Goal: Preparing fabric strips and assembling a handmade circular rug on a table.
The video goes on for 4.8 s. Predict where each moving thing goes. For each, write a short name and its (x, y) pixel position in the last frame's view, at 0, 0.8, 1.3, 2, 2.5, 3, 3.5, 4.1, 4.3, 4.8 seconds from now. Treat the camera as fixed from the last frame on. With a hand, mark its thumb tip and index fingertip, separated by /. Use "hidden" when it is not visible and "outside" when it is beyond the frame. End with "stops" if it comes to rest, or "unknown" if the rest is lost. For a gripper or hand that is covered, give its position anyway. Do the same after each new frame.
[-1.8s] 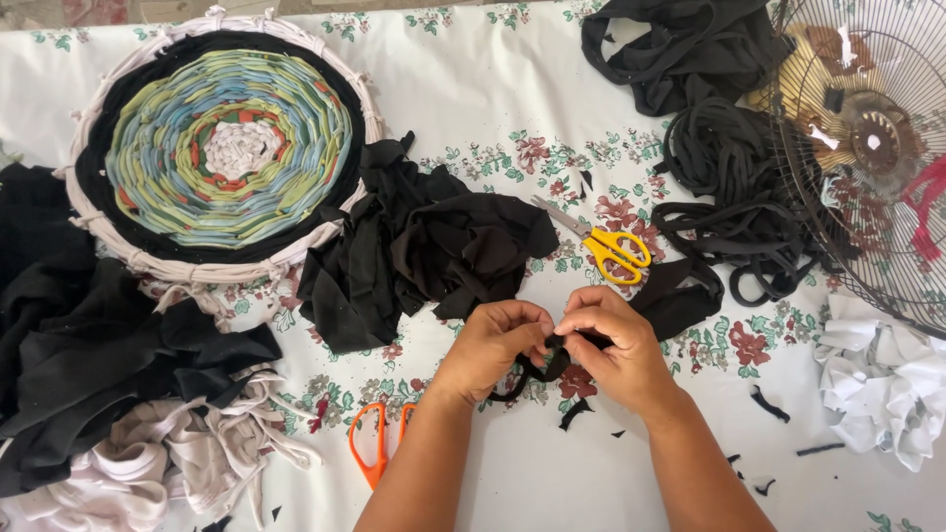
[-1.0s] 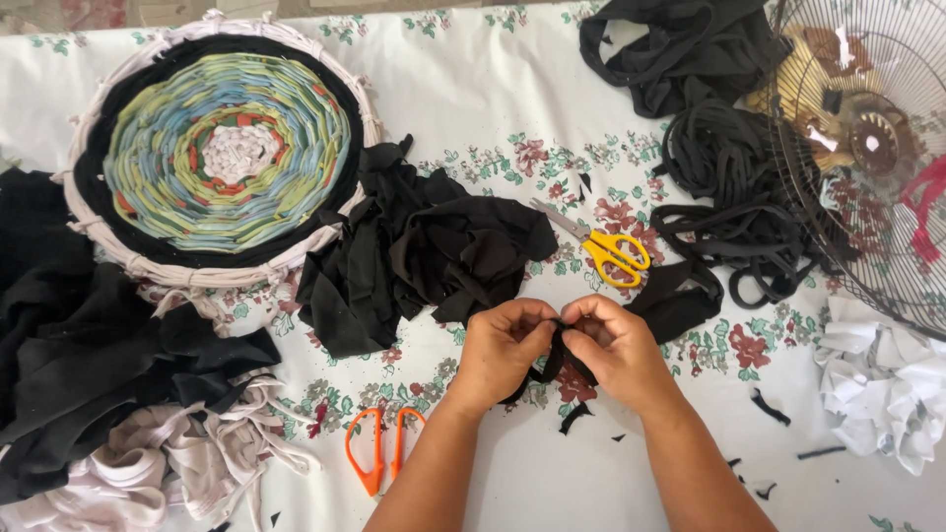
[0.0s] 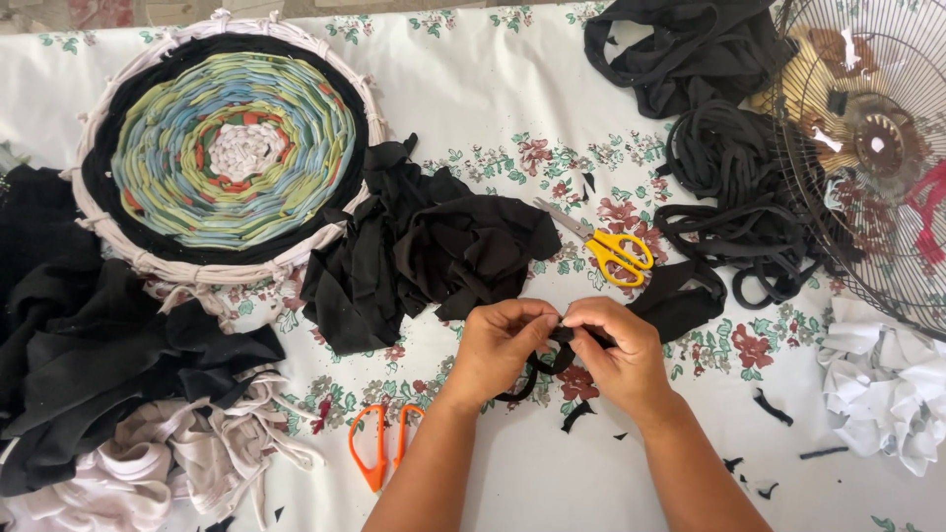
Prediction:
black fabric strip: (562, 334) (554, 317) (541, 327) (553, 307) (558, 308) (559, 309) (553, 314) (546, 313) (551, 313) (554, 319)
left hand: (550, 322)/(557, 315) (540, 304)/(545, 308) (511, 287)/(518, 291) (553, 316)/(556, 311) (541, 307)/(546, 304) (539, 305)/(549, 308) (547, 312)/(543, 313) (536, 306)/(543, 311) (547, 314)/(551, 316) (562, 329)/(562, 326)
right hand: (576, 332)/(569, 320) (563, 324)/(571, 311) (557, 335)/(556, 327) (569, 320)/(568, 317) (569, 319)/(584, 303) (574, 315)/(575, 310) (568, 314)/(569, 305) (558, 326)/(553, 310) (569, 319)/(560, 313) (570, 320)/(564, 324)

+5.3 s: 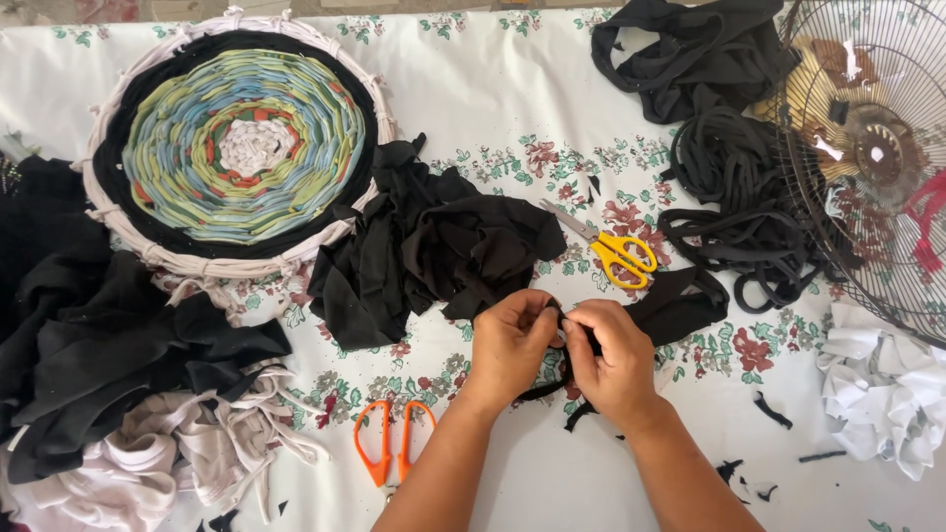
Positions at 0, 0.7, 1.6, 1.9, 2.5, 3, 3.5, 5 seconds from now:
black fabric strip: (559, 315) (543, 304) (554, 287) (571, 301) (573, 303) (546, 292) (515, 320) (540, 275)
left hand: (550, 310)/(554, 305) (481, 274)/(495, 271) (491, 280)/(495, 295) (530, 291)/(534, 314) (544, 297)/(550, 324) (518, 283)/(526, 308) (491, 276)/(504, 284) (470, 260)/(478, 287)
right hand: (570, 321)/(572, 314) (578, 305)/(575, 304) (601, 202)/(617, 234) (603, 192)/(615, 221) (605, 189)/(617, 222) (601, 198)/(617, 225) (497, 270)/(504, 279) (621, 194)/(632, 223)

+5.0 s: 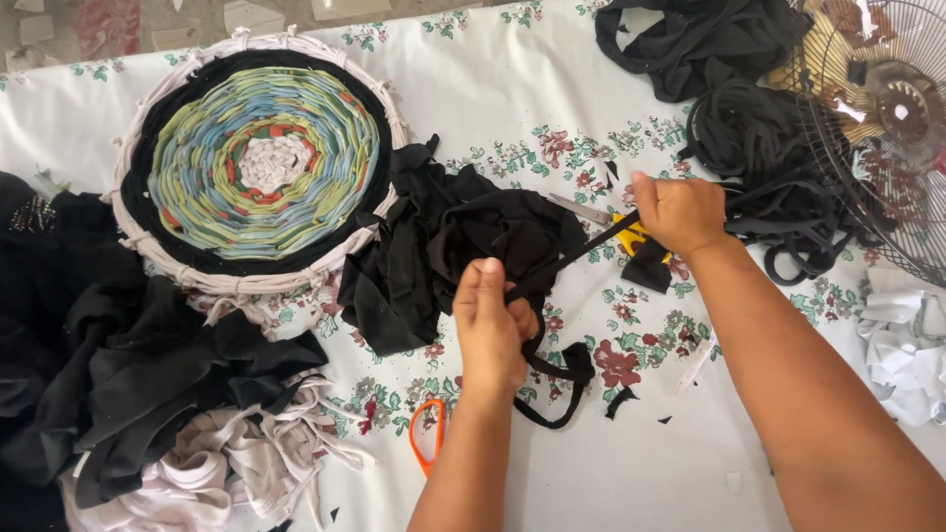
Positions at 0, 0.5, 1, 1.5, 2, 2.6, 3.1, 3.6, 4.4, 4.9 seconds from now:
black fabric strip: (559, 266) (562, 277) (573, 279) (572, 253) (555, 350) (521, 265) (534, 253) (565, 254) (614, 269) (614, 270)
left hand: (487, 259)/(498, 285) (497, 269)/(509, 290) (508, 278)/(518, 298) (485, 266)/(494, 285) (511, 263)/(506, 268) (428, 251)/(452, 269) (394, 258)/(413, 270) (437, 253)/(455, 273) (574, 269)/(582, 294) (573, 264)/(586, 290)
right hand: (633, 175)/(647, 203) (651, 166)/(670, 191) (683, 159)/(672, 148) (680, 162)/(673, 148) (543, 211)/(528, 189) (577, 209)/(577, 241) (642, 228)/(613, 220) (687, 151)/(668, 160) (679, 86)/(673, 116) (694, 84)/(685, 114)

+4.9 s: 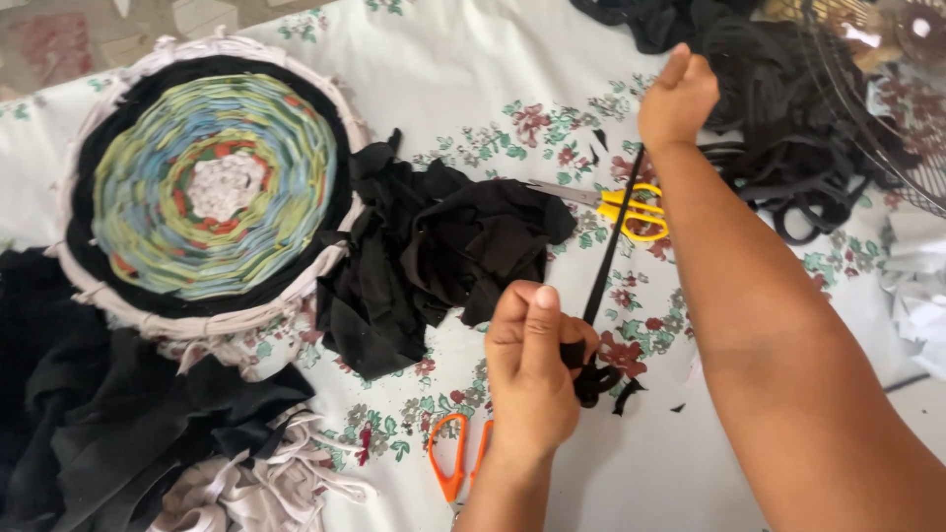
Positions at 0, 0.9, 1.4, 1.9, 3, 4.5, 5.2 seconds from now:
black fabric strip: (603, 273) (661, 282) (600, 276) (586, 236) (581, 257) (575, 276) (579, 279)
yellow-handled scissors: (612, 205) (612, 205) (612, 205) (612, 205) (631, 219) (657, 215) (657, 215)
left hand: (545, 291)/(563, 318) (599, 285)/(606, 313) (524, 271)/(537, 293) (513, 261)/(519, 272) (542, 277)/(536, 302) (563, 282)/(572, 277) (570, 289)/(579, 283)
right hand: (680, 46)/(673, 80) (817, 84)/(790, 122) (774, 102)/(752, 125) (768, 139)/(768, 131) (634, 147)/(649, 186) (591, 285)/(589, 271) (591, 292)/(593, 284)

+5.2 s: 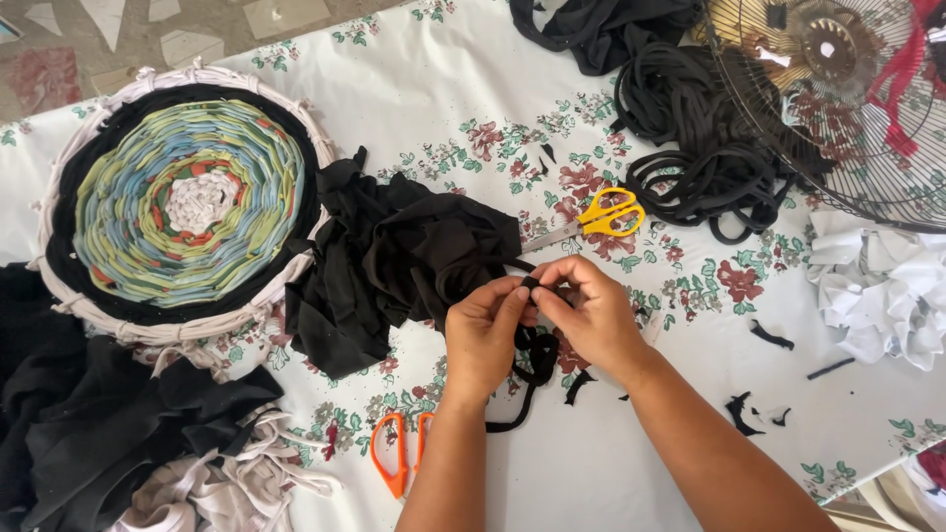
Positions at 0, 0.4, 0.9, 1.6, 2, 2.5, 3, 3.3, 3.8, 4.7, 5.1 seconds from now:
black fabric strip: (529, 282) (543, 286) (545, 303) (548, 301) (541, 292) (539, 298) (543, 295) (548, 299) (537, 296) (551, 282) (548, 304)
left hand: (522, 291)/(530, 286) (532, 294)/(534, 282) (529, 302)/(538, 293) (530, 294)/(539, 296) (534, 298)/(536, 292) (525, 290)/(530, 290) (534, 300)/(537, 293) (535, 301)/(546, 297) (432, 272)/(441, 273) (418, 275)/(415, 269) (530, 306)/(532, 298)
right hand: (540, 294)/(542, 286) (547, 289)/(549, 282) (548, 301)/(543, 297) (550, 303)/(549, 298) (548, 302)/(547, 291) (548, 293)/(545, 292) (551, 294)/(543, 290) (553, 297)/(548, 292) (557, 297)/(553, 294) (589, 277)/(580, 283) (559, 295)/(548, 297)

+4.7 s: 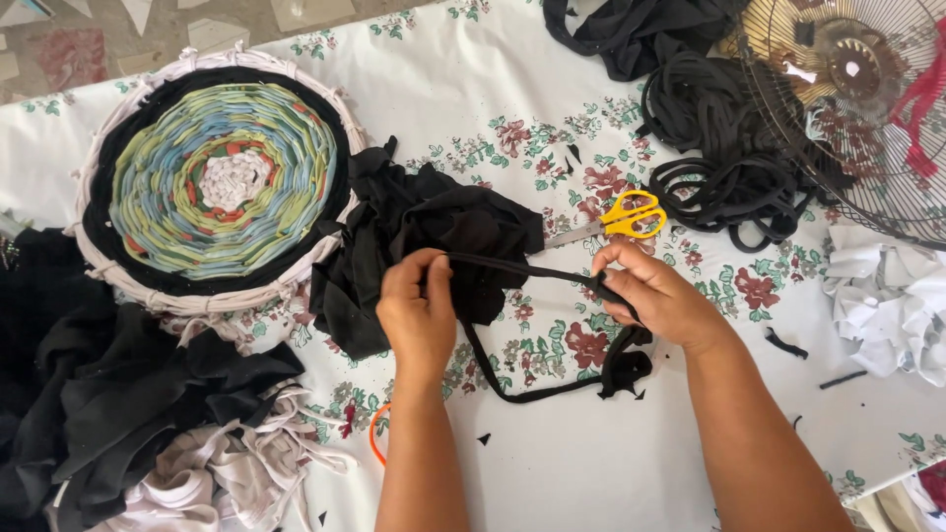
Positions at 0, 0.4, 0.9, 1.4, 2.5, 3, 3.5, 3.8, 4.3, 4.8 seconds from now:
black fabric strip: (569, 276) (565, 298) (558, 272) (551, 287) (559, 294) (548, 296) (545, 287) (545, 291) (550, 295) (552, 297)
left hand: (439, 261)/(437, 255) (548, 298)/(550, 290) (418, 261)/(415, 253) (511, 282)/(513, 277) (544, 293)/(542, 283) (532, 282)/(532, 291) (529, 300)/(533, 278) (535, 299)/(538, 278) (535, 302)/(538, 285) (536, 305)/(536, 296)
right hand: (606, 274)/(597, 280) (575, 290)/(564, 292) (599, 274)/(594, 273) (569, 287)/(566, 286) (573, 291)/(568, 289) (555, 312)/(562, 300) (559, 299)/(564, 290) (554, 304)/(563, 293) (557, 310)/(563, 295) (555, 314)/(564, 296)

